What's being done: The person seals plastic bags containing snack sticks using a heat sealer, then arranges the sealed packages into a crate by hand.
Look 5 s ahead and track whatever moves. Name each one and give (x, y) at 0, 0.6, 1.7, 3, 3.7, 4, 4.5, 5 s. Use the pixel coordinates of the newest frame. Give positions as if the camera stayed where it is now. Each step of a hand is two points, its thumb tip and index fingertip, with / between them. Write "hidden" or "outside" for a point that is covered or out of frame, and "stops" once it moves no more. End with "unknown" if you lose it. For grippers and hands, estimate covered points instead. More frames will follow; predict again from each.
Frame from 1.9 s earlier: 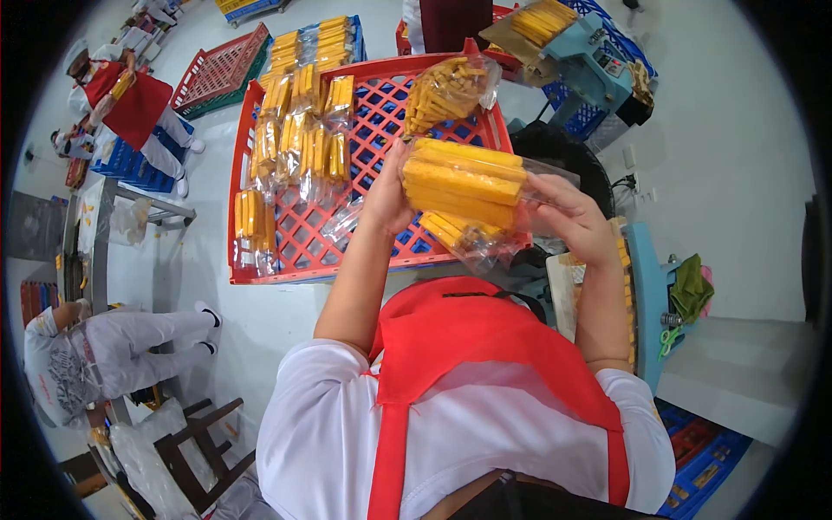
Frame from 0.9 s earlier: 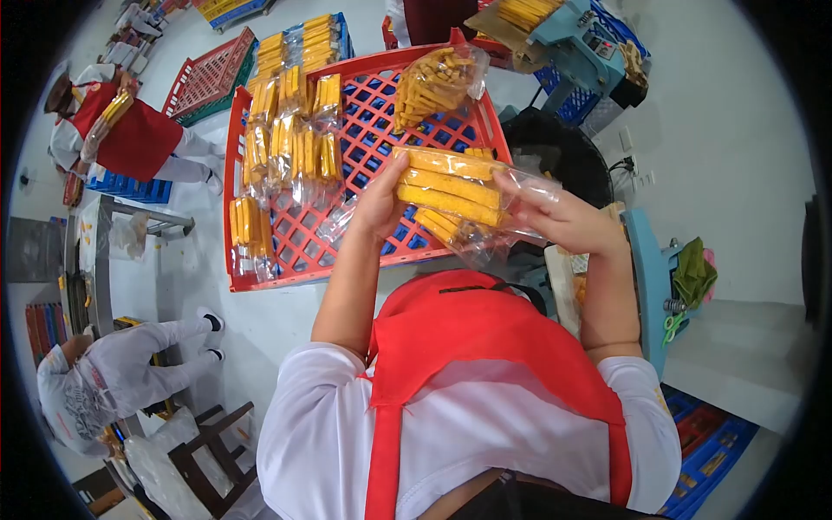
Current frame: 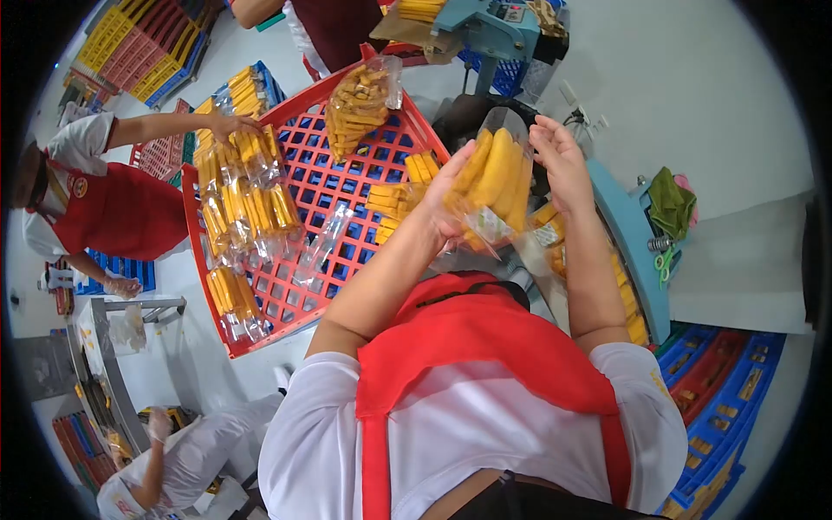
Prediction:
clear bag of yellow snack sticks: (491, 179) (401, 205) (361, 258) hidden hidden hidden hidden hidden
left hand: (469, 140)/(509, 146) (338, 197)/(392, 186) (354, 247)/(362, 254) (601, 222)/(605, 208) (598, 229)/(603, 214) (597, 228)/(604, 216) (600, 229)/(604, 215) (568, 215)/(561, 195)
right hand: (534, 131)/(535, 119) (469, 178)/(469, 183) (541, 317)/(540, 310) (629, 346)/(627, 337) (607, 266)/(623, 262) (625, 294)/(641, 294) (636, 326)/(651, 328) (634, 282)/(630, 276)

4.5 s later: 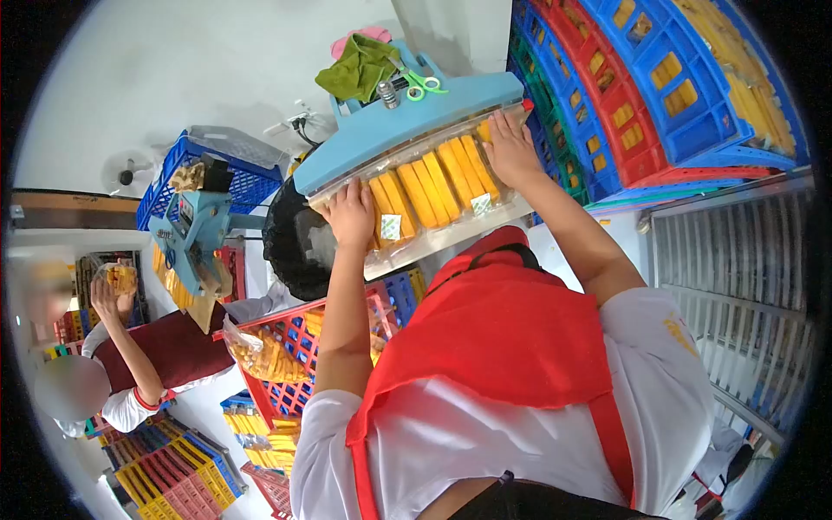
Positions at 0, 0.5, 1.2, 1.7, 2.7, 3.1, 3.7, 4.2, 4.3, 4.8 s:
clear bag of yellow snack sticks: (364, 226) (350, 227) (330, 237) (328, 244) (354, 253) (352, 265) (358, 243) (354, 246) (351, 249) (358, 244)
clear bag of yellow snack sticks: (391, 208) (391, 208) (375, 213) (370, 212) (397, 224) stops
clear bag of yellow snack sticks: (429, 190) (429, 190) (429, 190) (429, 190) (416, 202) stops
left hand: (365, 188)/(354, 178) (352, 218)/(338, 214) (332, 229)/(334, 222) (328, 235)/(333, 231) (338, 246)/(353, 238) (337, 258)/(350, 251) (343, 236)/(353, 228) (339, 241)/(350, 232) (338, 244)/(348, 235) (345, 236)/(356, 228)
right hand: (488, 141)/(495, 117) (419, 163)/(418, 158) (355, 184)/(376, 168) (354, 199)/(369, 172) (403, 195)/(414, 155) (405, 192)/(421, 150) (453, 178)/(454, 138) (454, 162)/(454, 127) (457, 159)/(455, 126) (442, 162)/(461, 130)

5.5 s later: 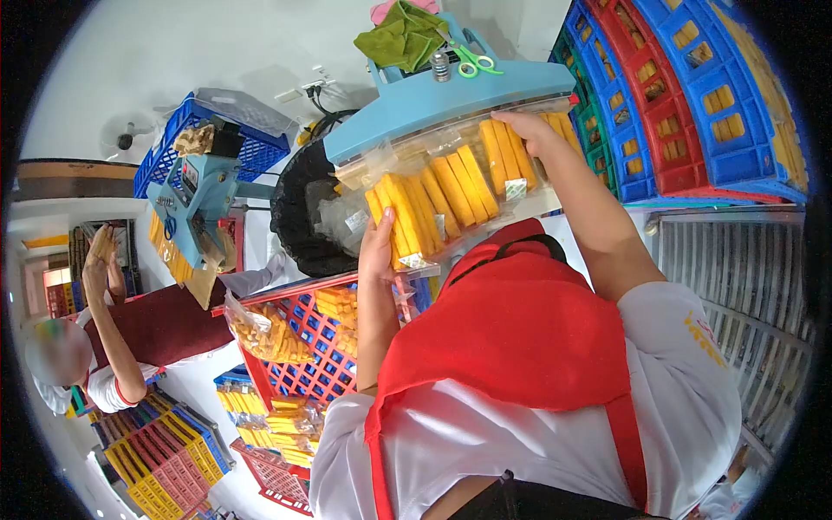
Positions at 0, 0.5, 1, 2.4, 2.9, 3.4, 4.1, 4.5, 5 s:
clear bag of yellow snack sticks: (507, 156) (507, 157) (503, 156) (505, 157) (506, 157) (506, 159) (508, 175) stops
clear bag of yellow snack sticks: (563, 134) (563, 134) (563, 134) (563, 134) (563, 134) (563, 134) (563, 134) (557, 147) (572, 161)
right hand: (490, 114)/(489, 120) (488, 121)/(497, 113) (501, 108)/(497, 110) (500, 113)/(498, 109) (500, 113)/(496, 108) (502, 117)/(499, 114) (500, 133)/(496, 128) (549, 143)/(559, 108) (574, 174)/(565, 115)

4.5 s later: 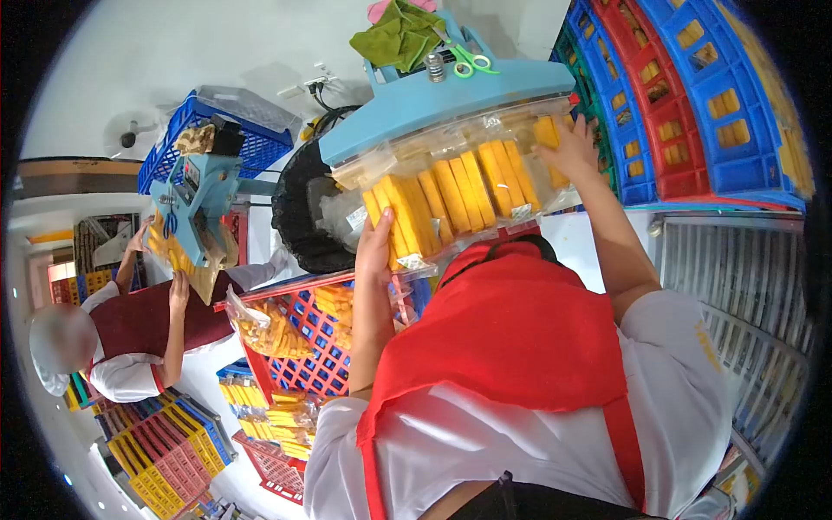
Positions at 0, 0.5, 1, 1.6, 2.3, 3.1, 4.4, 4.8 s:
clear bag of yellow snack sticks: (400, 217) (404, 215) (410, 212) (390, 229) hidden hidden hidden (693, 3)
clear bag of yellow snack sticks: (434, 205) (434, 205) (406, 214) (371, 226) hidden hidden (722, 36) (722, 36)
clear bag of yellow snack sticks: (463, 192) (463, 192) (441, 193) (409, 193) hidden hidden hidden hidden
clear bag of yellow snack sticks: (555, 149) (569, 166) (445, 178) (436, 193) hidden hidden hidden hidden
left hand: (388, 209)/(392, 200) (395, 206)/(399, 198) (390, 210)/(402, 196) (364, 232)/(389, 209) unknown
right hand: (547, 145)/(558, 109) (569, 180)/(561, 118) (450, 185)/(456, 157) (429, 207)/(449, 166) unknown

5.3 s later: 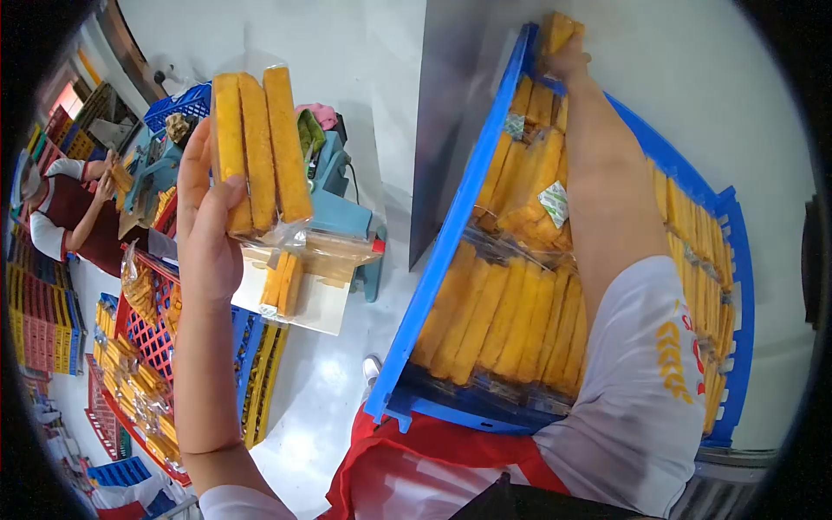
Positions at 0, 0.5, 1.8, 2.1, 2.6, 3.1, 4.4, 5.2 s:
clear bag of yellow snack sticks: (260, 153) (276, 146) (604, 95) (657, 117) (651, 109) (644, 79) (680, 148) (593, 74)
clear bag of yellow snack sticks: (559, 42) (547, 78) (543, 83) stops
left hand: (232, 176)/(218, 122) (240, 178)/(227, 105) (622, 118)/(576, 33) (665, 132)/(620, 58) (634, 97)/(609, 54) (642, 70)/(630, 48) (555, 150)/(558, 112) (531, 139)/(550, 125)
right hand: (539, 54)/(573, 36) (527, 76)/(541, 84) (640, 132)/(618, 99) (691, 131)/(647, 115) (653, 136)/(670, 106) (607, 300)/(667, 257) (683, 139)/(671, 140) (578, 78)/(618, 63)

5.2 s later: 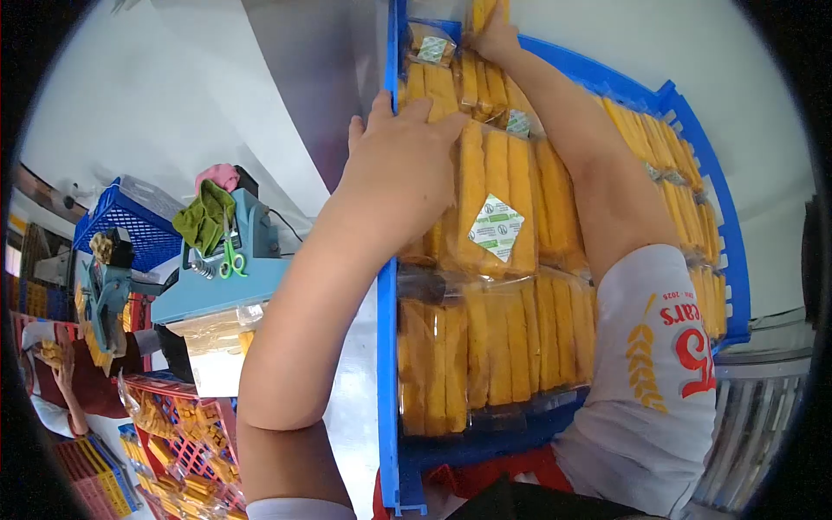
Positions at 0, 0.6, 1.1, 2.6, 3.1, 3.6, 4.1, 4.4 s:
clear bag of yellow snack sticks: (485, 18) (465, 40) stops
clear bag of yellow snack sticks: (495, 201) (495, 201) (495, 201) (495, 201) (495, 201) (524, 227) (573, 44) (556, 40)
clear bag of yellow snack sticks: (559, 201) (559, 201) (559, 201) (522, 27) (504, 57) stops
left hand: (436, 146)/(453, 115) (433, 150)/(447, 121) (438, 150)/(450, 119) (427, 150)/(442, 129) (430, 138)/(438, 117) (427, 141)/(438, 118) (423, 135)/(433, 116) (423, 138)/(432, 121)
right hand: (470, 28)/outside (452, 62)/(470, 59) (432, 67)/(415, 53) (496, 40)/(538, 21) (484, 50)/(494, 47) (514, 268)/(506, 156) (553, 48)/(573, 31) (531, 51)/(575, 33)

